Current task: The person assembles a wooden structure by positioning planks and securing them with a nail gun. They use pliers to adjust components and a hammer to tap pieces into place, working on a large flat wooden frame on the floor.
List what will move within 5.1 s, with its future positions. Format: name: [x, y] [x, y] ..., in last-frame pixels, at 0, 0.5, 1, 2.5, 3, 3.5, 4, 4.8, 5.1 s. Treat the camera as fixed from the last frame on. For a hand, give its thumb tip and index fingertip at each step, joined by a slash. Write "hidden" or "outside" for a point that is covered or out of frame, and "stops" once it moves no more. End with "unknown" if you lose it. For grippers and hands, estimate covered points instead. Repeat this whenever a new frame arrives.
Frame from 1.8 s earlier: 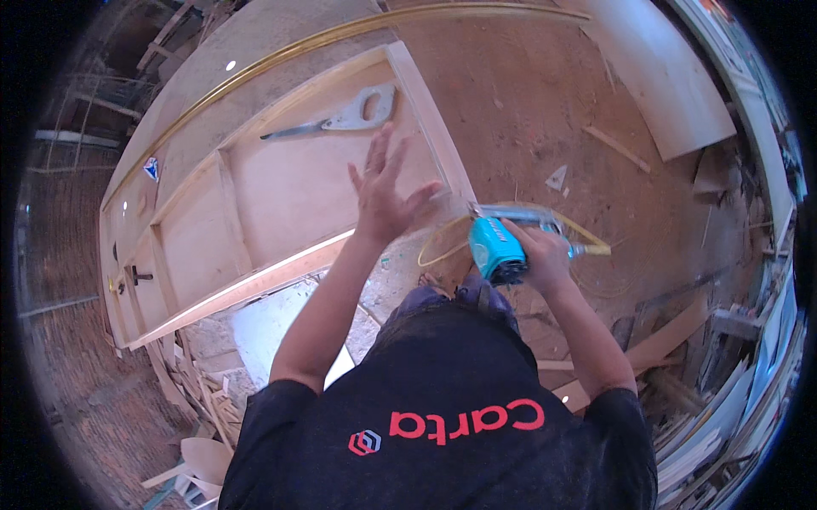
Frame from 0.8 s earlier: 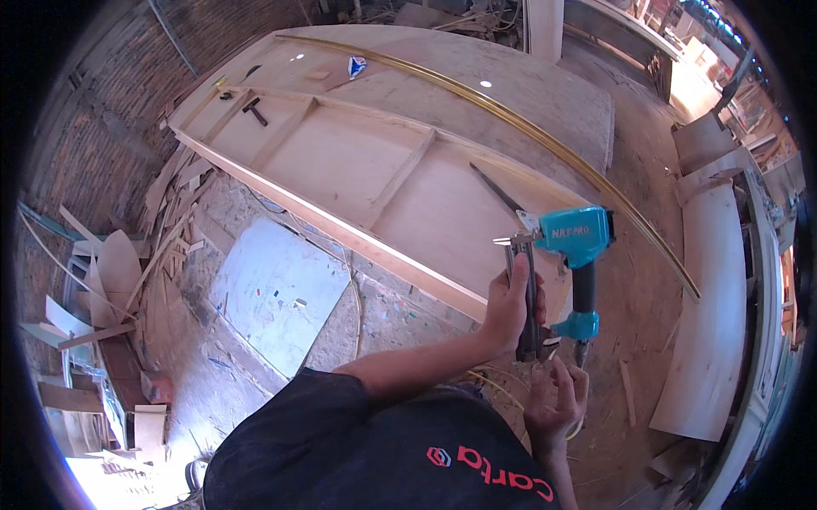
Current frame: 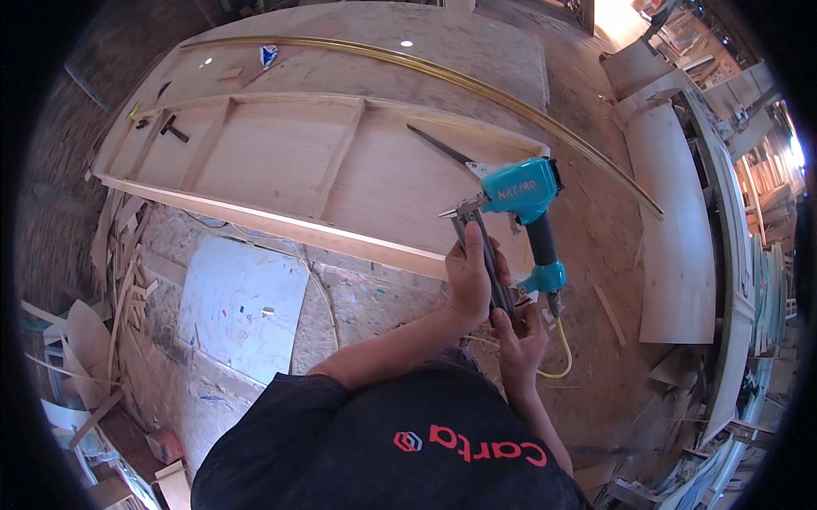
teal pneumatic nail gun: [517, 229] [532, 260] [584, 329] [525, 323] [527, 322] [529, 327] [558, 348] [446, 368] [421, 345]
left hand: [466, 225]/[492, 248] [483, 237]/[501, 268] [511, 284]/[498, 269] [465, 265]/[468, 259] [467, 267]/[468, 261] [472, 271]/[474, 259] [345, 280]/[327, 257] [308, 231]/[330, 190] [311, 234]/[337, 197]
right hand: [498, 314]/[506, 308] [560, 298]/[573, 281] [573, 326]/[574, 325] [526, 329]/[531, 317] [526, 330]/[534, 315] [530, 333]/[539, 316] [553, 362]/[564, 353] [432, 380]/[445, 382] [409, 357]/[426, 359]

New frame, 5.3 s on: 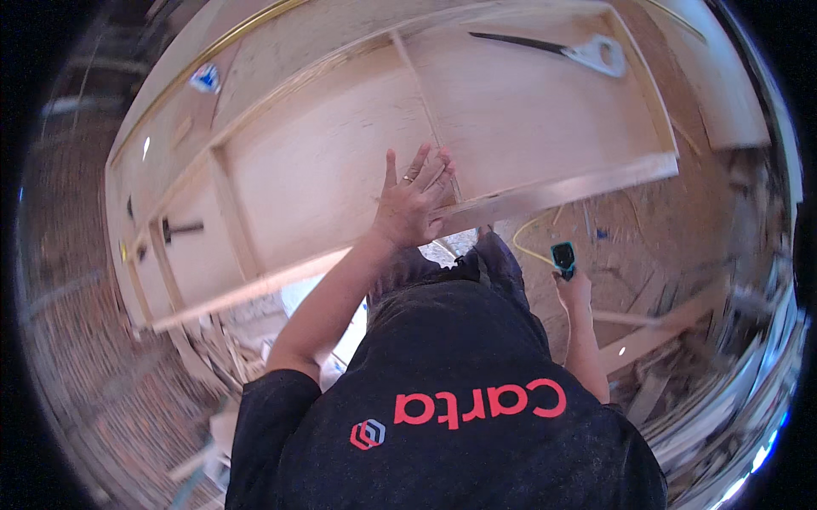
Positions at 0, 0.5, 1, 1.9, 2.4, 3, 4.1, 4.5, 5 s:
teal pneumatic nail gun: [563, 259] [526, 331] [472, 268] [464, 262] [461, 260] [458, 266] [508, 295] [500, 342] [376, 367]
left hand: [442, 218]/[450, 165] [448, 207]/[455, 155] [446, 185]/[451, 147] [441, 179]/[449, 144] [442, 179]/[450, 144] [440, 183]/[448, 146] [438, 193]/[442, 153] [253, 233]/[243, 206] [261, 291]/[250, 242]
right hand: [555, 274]/[567, 271] [523, 321]/[522, 325] [479, 259]/[467, 258] [473, 252]/[455, 253] [472, 252]/[454, 254] [470, 256]/[451, 257] [509, 286]/[501, 292] [494, 330]/[493, 342] [374, 355]/[376, 362]

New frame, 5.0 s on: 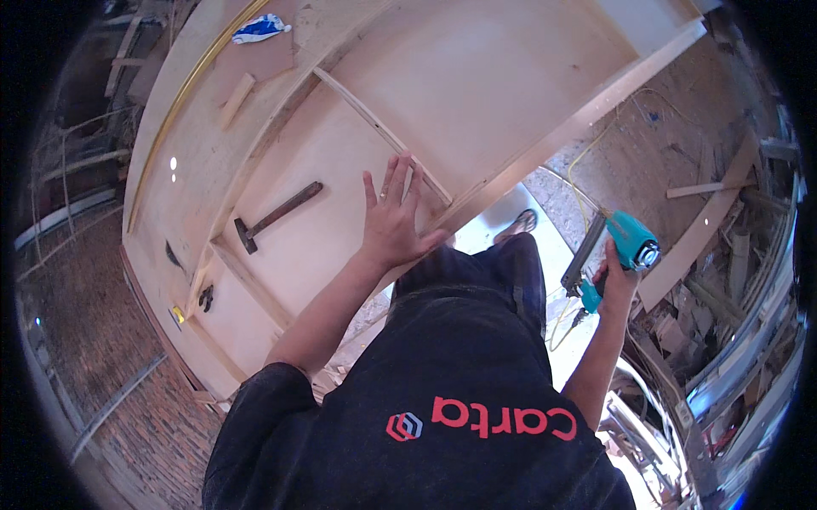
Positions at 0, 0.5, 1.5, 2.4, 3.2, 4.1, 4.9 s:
teal pneumatic nail gun: [615, 255] [584, 265] [478, 245] [477, 249] [476, 253] [478, 253] [550, 337]
left hand: [447, 231]/[417, 166] [436, 214]/[414, 156] [435, 193]/[412, 142] [434, 194]/[413, 143] [435, 194]/[412, 142] [433, 193]/[412, 142] [420, 196]/[402, 149]
right hand: [609, 242]/[609, 252] [573, 260]/[576, 264] [480, 236]/[468, 243] [478, 240]/[465, 247] [479, 242]/[465, 250] [479, 243]/[465, 250] [535, 331]/[541, 332]

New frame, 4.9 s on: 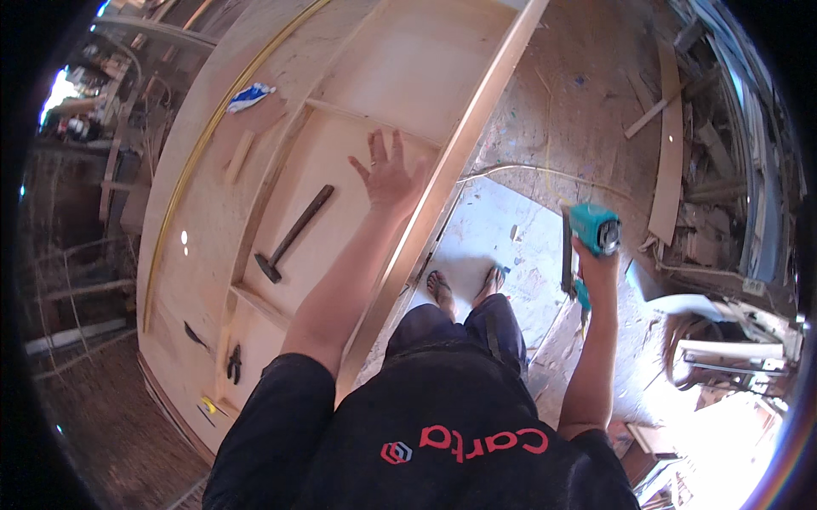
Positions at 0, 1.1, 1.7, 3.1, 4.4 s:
teal pneumatic nail gun: [588, 240] [484, 374] [428, 390] [410, 381] [470, 349]
left hand: [418, 166]/[390, 134] [368, 369]/[325, 333] [359, 364]/[329, 327] [347, 390]/[322, 369] [340, 345]/[348, 342]
right hand: [573, 241]/[579, 245] [470, 383]/[482, 376] [416, 397]/[425, 391] [405, 380]/[401, 380] [466, 366]/[472, 352]

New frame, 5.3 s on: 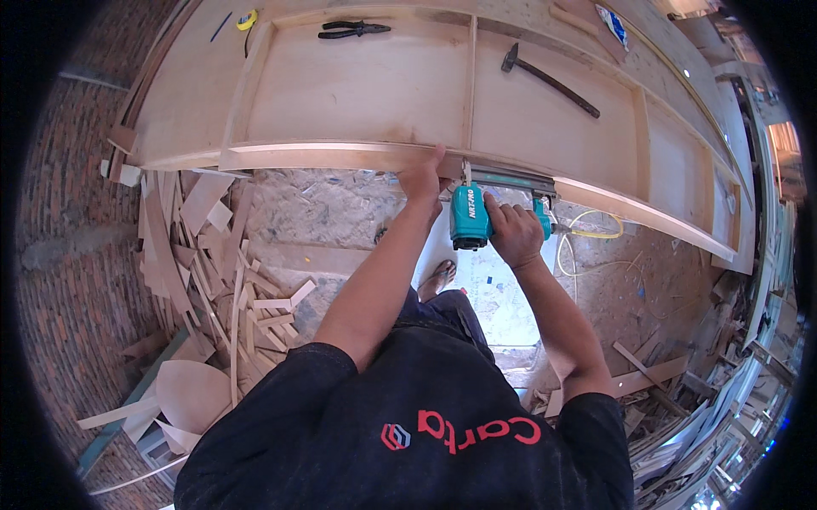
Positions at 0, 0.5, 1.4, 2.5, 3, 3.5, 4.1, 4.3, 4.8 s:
teal pneumatic nail gun: [483, 209] [486, 207] [474, 229] [479, 207] [480, 207] [477, 205] [481, 210] [468, 214] [359, 214]
left hand: [442, 146]/[430, 151] [441, 143]/[432, 150] [476, 232]/[462, 222] [433, 142]/[428, 152] [433, 141]/[426, 149] [432, 141]/[429, 150] [412, 180]/[396, 188] [332, 223]/[331, 228] [232, 162]/[232, 152]
right hand: [493, 218]/[488, 195] [497, 212]/[493, 194] [482, 258]/[476, 217] [494, 237]/[484, 195] [495, 237]/[486, 196] [494, 237]/[486, 193] [499, 242]/[491, 199] [484, 250]/[477, 204] [371, 250]/[367, 206]

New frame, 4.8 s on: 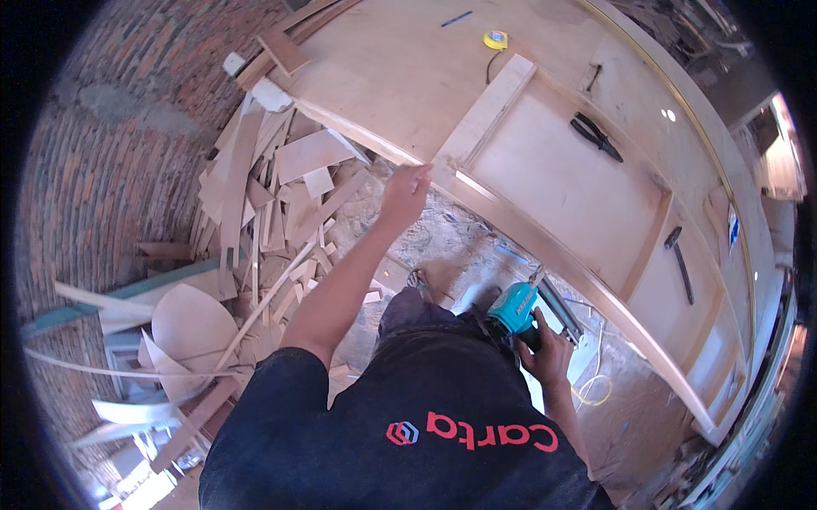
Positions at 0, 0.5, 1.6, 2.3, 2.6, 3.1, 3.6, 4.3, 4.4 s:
teal pneumatic nail gun: [526, 310] [520, 286] [426, 231] [420, 215] stops
left hand: [428, 182]/[430, 170] [455, 173]/[473, 171] [461, 174]/[474, 175] [462, 173]/[476, 174] [462, 174]/[477, 174] [467, 176]/[476, 168] [468, 177]/[496, 177] stops
right hand: [520, 343]/[538, 309] [506, 322]/[534, 287] [436, 223]/[426, 224] [432, 215]/[421, 208] stops

